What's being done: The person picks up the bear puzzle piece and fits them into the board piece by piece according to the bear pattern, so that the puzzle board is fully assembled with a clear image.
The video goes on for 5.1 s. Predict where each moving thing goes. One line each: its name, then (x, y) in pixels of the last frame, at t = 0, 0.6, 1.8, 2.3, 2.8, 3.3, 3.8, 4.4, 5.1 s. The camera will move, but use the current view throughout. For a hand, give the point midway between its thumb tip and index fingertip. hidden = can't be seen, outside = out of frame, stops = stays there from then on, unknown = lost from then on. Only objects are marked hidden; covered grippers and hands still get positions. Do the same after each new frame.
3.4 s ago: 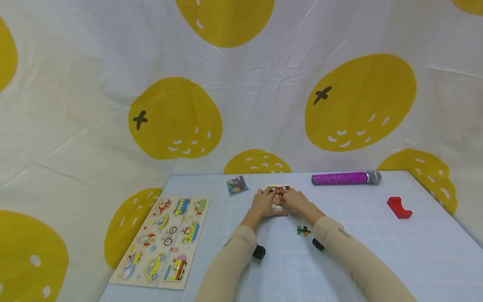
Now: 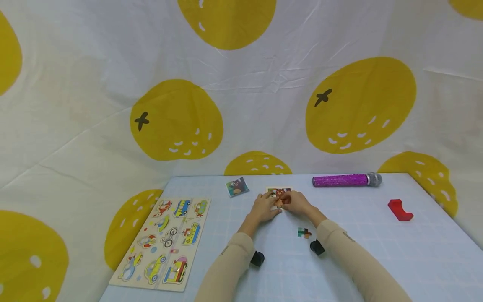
brown and orange bear jigsaw piece: (284, 198) (287, 199) (291, 207) (296, 208) (296, 207) (297, 206) (297, 205) (292, 197) (281, 195)
right hand: (283, 205) (287, 208) (293, 205) (290, 199) (280, 201) (279, 198) (298, 207) (291, 194) (287, 194)

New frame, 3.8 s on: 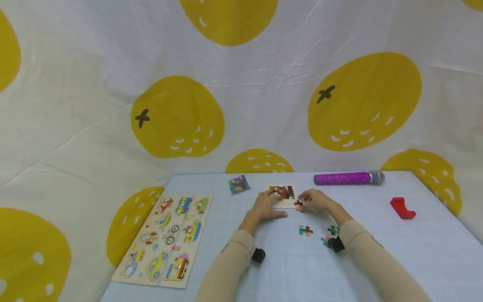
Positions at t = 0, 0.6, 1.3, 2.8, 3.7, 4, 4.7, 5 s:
brown and orange bear jigsaw piece: (299, 203) (293, 195) (283, 193) (282, 197) stops
right hand: (300, 205) (293, 192) (289, 192) (284, 206) (288, 204) (289, 207) (333, 222) (337, 237)

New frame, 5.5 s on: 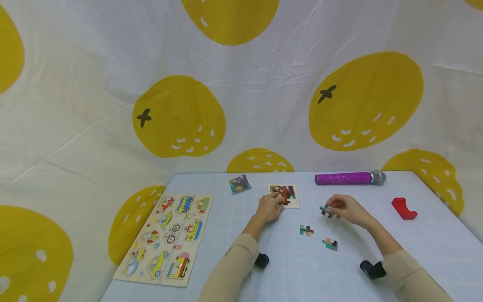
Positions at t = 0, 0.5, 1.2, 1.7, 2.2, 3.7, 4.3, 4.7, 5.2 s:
dark green and teal jigsaw piece: (327, 210) (304, 181) (292, 196) (292, 199) stops
right hand: (328, 211) (309, 179) (296, 195) (294, 201) (291, 204) (290, 205) (293, 212) (292, 208) (295, 203)

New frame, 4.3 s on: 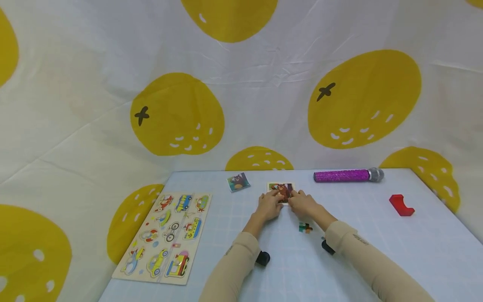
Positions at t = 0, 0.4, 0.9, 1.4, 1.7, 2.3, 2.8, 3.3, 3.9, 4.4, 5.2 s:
teal, brown and peach jigsaw piece: (306, 227) (306, 227) (306, 227) (306, 227) (306, 227) (304, 227) (299, 220) (284, 174) (283, 171) (284, 173) (275, 194)
left hand: (283, 203) (284, 203) (288, 205) (288, 206) (289, 207) (273, 194) (276, 199) (280, 176) (278, 174) (284, 173) (272, 193)
right hand: (292, 210) (292, 206) (294, 201) (293, 200) (294, 199) (304, 229) (300, 222) (288, 174) (289, 165) (284, 168) (292, 201)

